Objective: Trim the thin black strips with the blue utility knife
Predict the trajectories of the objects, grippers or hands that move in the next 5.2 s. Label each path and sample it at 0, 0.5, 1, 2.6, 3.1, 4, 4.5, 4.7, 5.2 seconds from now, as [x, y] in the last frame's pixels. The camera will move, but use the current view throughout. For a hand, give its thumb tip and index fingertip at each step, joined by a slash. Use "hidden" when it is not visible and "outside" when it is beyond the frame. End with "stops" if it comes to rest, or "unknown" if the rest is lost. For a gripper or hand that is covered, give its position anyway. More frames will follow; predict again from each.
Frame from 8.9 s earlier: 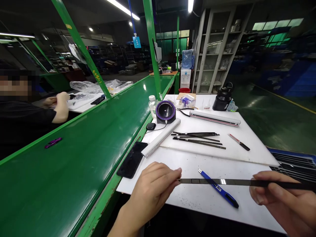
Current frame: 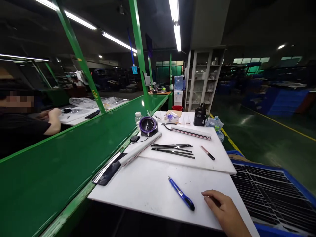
blue utility knife: [181, 194] [181, 194] [181, 194] [192, 185] [193, 184] [199, 183] [196, 181] stops
right hand: [208, 197]/[204, 196] [207, 206]/[209, 217] [202, 207]/[203, 214] [197, 189]/[191, 188] [200, 188]/[195, 186] [201, 185]/[199, 186] [198, 184]/[196, 188] [199, 184]/[196, 189] [200, 184]/[195, 185]

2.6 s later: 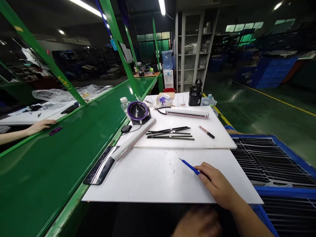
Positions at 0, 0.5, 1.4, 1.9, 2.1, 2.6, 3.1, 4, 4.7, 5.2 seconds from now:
blue utility knife: [194, 169] [195, 167] [201, 165] [197, 164] [198, 165] [199, 165] [216, 169] [201, 166] stops
thin black strip: [170, 138] [170, 138] [170, 138] [169, 138] [171, 140] [172, 142] [144, 167] [138, 177] stops
left hand: outside/[214, 223] [152, 227]/[160, 214] [150, 148]/[152, 148] [172, 137]/[173, 140] [172, 140]/[173, 142] [174, 142]/[177, 142] [142, 170]/[149, 166] [132, 188]/[144, 178] [134, 187]/[146, 179] [133, 189]/[147, 179]
right hand: [200, 173]/[194, 173] [203, 171]/[197, 170] [203, 168]/[201, 169] [200, 167]/[198, 171] [201, 167]/[199, 172] [202, 168]/[197, 169] [204, 165]/[206, 173] [184, 168]/[181, 164] [187, 168]/[182, 164] [187, 167]/[183, 165]

